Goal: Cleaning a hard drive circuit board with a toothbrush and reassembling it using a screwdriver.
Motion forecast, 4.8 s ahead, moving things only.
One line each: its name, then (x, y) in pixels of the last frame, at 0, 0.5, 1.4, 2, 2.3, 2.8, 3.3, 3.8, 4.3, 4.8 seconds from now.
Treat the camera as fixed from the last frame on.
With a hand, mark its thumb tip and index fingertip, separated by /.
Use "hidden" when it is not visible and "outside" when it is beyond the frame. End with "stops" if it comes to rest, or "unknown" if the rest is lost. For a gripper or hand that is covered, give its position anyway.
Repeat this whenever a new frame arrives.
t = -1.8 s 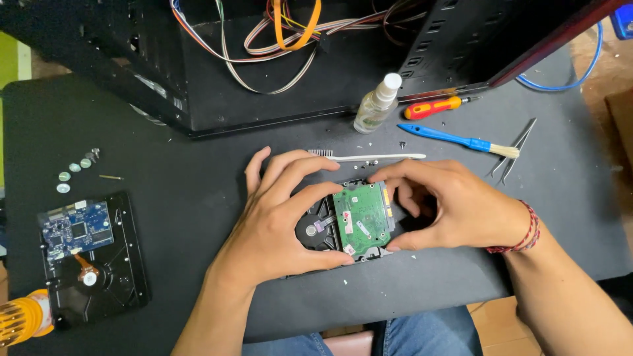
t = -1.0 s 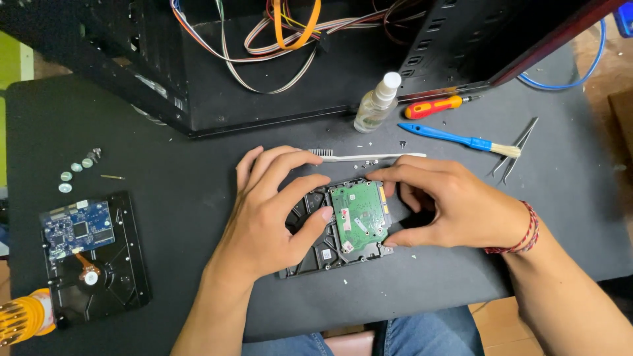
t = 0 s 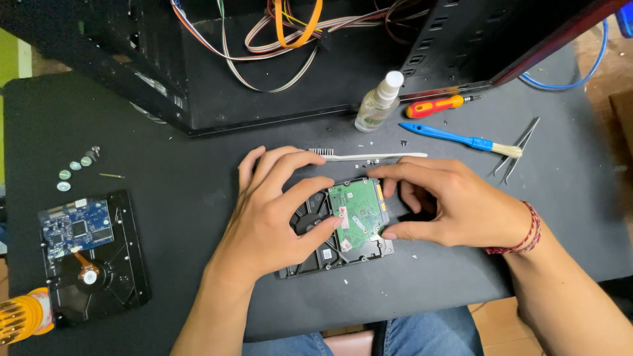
white toothbrush: (367, 156) (367, 156) (367, 156) (367, 156) (367, 156) (367, 156) (367, 156) (367, 156) (366, 155) (370, 141)
left hand: (339, 218)/(330, 190) (341, 221)/(331, 191) (342, 223)/(333, 195) (342, 224)/(333, 199) (342, 223)/(336, 203) (332, 210)/(325, 197) (331, 208)/(329, 209) (333, 207)/(330, 210) (333, 206)/(329, 209) (331, 202)/(329, 212)
right hand: (384, 238)/(367, 177) (385, 237)/(366, 176) (384, 225)/(368, 178) (381, 233)/(366, 187) (383, 234)/(366, 188) (382, 225)/(368, 195) (381, 224)/(364, 204) (387, 193)/(381, 186) (396, 160)/(387, 146) (437, 128)/(417, 129)

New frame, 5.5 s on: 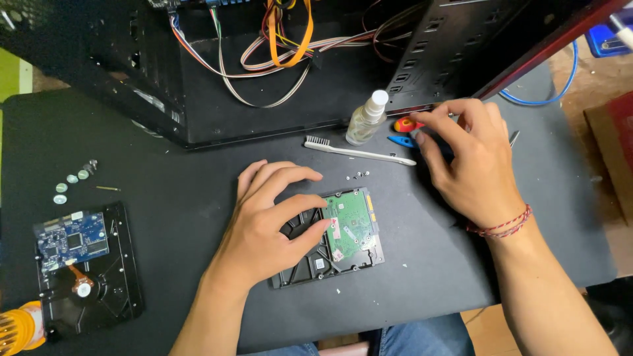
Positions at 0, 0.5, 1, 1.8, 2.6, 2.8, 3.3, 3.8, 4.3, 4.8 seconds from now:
red and yellow screwdriver: (411, 124) (416, 126) (420, 132) (382, 149) (383, 150) (383, 148) (380, 152) (389, 148) (388, 147) (392, 152)
left hand: (331, 219)/(321, 213) (332, 222)/(322, 213) (331, 224)/(323, 212) (331, 222)/(326, 192) (302, 192)/(314, 182) (302, 191)/(314, 182) (300, 190)/(313, 181) (307, 182)/(318, 176) (336, 177)/(338, 178) (323, 164)/(326, 168)
right hand: (420, 131)/(412, 114) (419, 130)/(415, 123) (416, 135)/(407, 124) (386, 156)/(401, 136) (385, 156)/(400, 134) (386, 156)/(400, 134) (381, 157)/(395, 138) (389, 151)/(412, 139) (388, 151)/(407, 136) (396, 153)/(419, 134)

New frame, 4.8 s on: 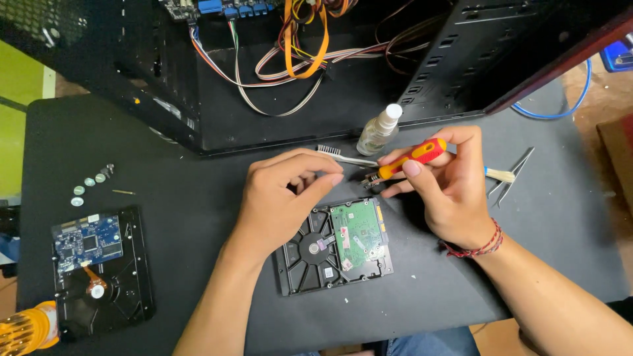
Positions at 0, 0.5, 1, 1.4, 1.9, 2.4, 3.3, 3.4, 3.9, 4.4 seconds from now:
red and yellow screwdriver: (405, 163) (405, 170) (408, 168) (407, 167) (411, 166) (410, 166) (416, 171) (409, 175) stops
tiny silver screw: hidden (353, 192) (353, 189) (352, 188) (355, 189) (353, 192) (371, 195) stops
left hand: (336, 174)/(339, 178) (347, 191)/(333, 186) (345, 192)/(338, 189) (348, 189)/(334, 182) (347, 189)/(334, 181) (351, 190)/(338, 175) (355, 214)/(348, 189) (356, 219)/(353, 192) stops
right hand: (408, 165)/(432, 147) (415, 171)/(431, 158) (417, 170)/(432, 156) (419, 169)/(432, 156) (415, 170)/(429, 153) (415, 171)/(425, 155) (416, 181)/(436, 161) (408, 185)/(426, 168) (405, 187)/(420, 171) (404, 187)/(420, 168)

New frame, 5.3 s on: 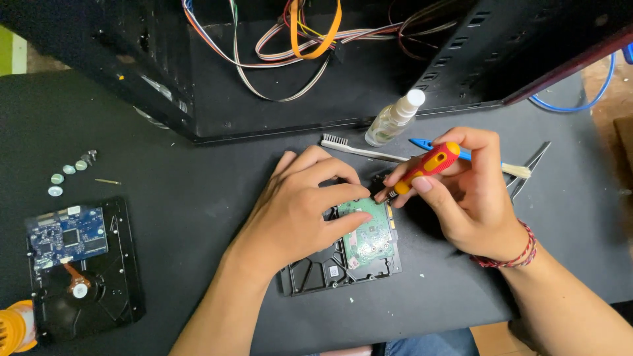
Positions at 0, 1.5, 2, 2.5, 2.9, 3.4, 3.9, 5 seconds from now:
red and yellow screwdriver: (422, 170) (422, 174) (423, 173) (419, 176) (410, 181) (407, 196) (406, 182) (408, 188)
right hand: (423, 180)/(438, 154) (423, 185)/(442, 164) (423, 184)/(445, 162) (414, 189)/(432, 169) (418, 190)/(427, 161) (442, 202)/(414, 178) (423, 181)/(424, 165) (418, 198)/(431, 173)

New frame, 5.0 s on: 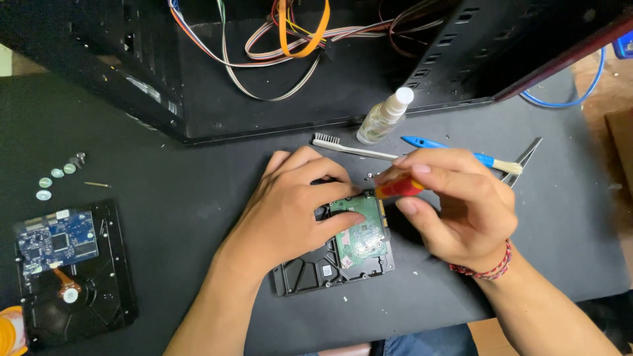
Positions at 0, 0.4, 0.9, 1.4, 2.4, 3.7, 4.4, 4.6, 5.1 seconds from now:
red and yellow screwdriver: (398, 187) (395, 179) (392, 188) (391, 189) (392, 194) (387, 196) (396, 193) (392, 196) (393, 188)
right hand: (408, 196)/(421, 171) (404, 179)/(412, 166) (401, 190)/(399, 174) (397, 188)/(398, 169) (414, 200)/(398, 182) (386, 197)/(400, 184) (399, 195)/(398, 176) (387, 198)/(393, 178) (405, 189)/(403, 168)

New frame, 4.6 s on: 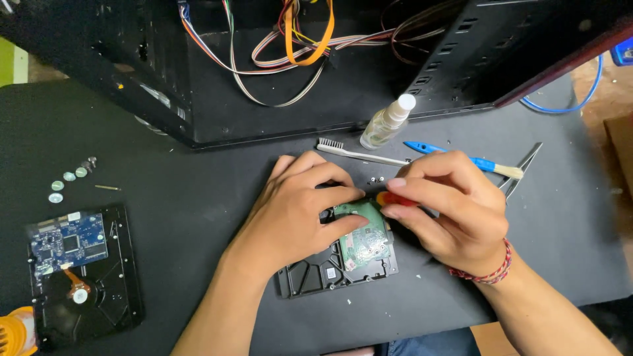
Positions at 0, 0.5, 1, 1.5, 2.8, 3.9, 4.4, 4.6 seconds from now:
red and yellow screwdriver: (395, 199) (396, 190) (432, 171) (423, 149) (436, 144) (435, 209) stops
metal tweezers: (524, 166) (524, 166) (524, 166) (524, 166) (524, 166) hidden (544, 156) (537, 156)
left hand: (366, 221)/(362, 199) (365, 221)/(360, 202) (364, 223)/(362, 200) (349, 195)/(358, 190) (347, 180)/(353, 167) (352, 189)/(352, 178) (357, 207)/(353, 184) (357, 209)/(352, 183)
right hand: (390, 201)/(396, 181) (408, 192)/(406, 171) (464, 177)/(471, 159) (438, 141)/(452, 127) (450, 129)/(467, 126) (480, 139)/(483, 140) (515, 174)/(557, 155) (524, 183)/(536, 185)

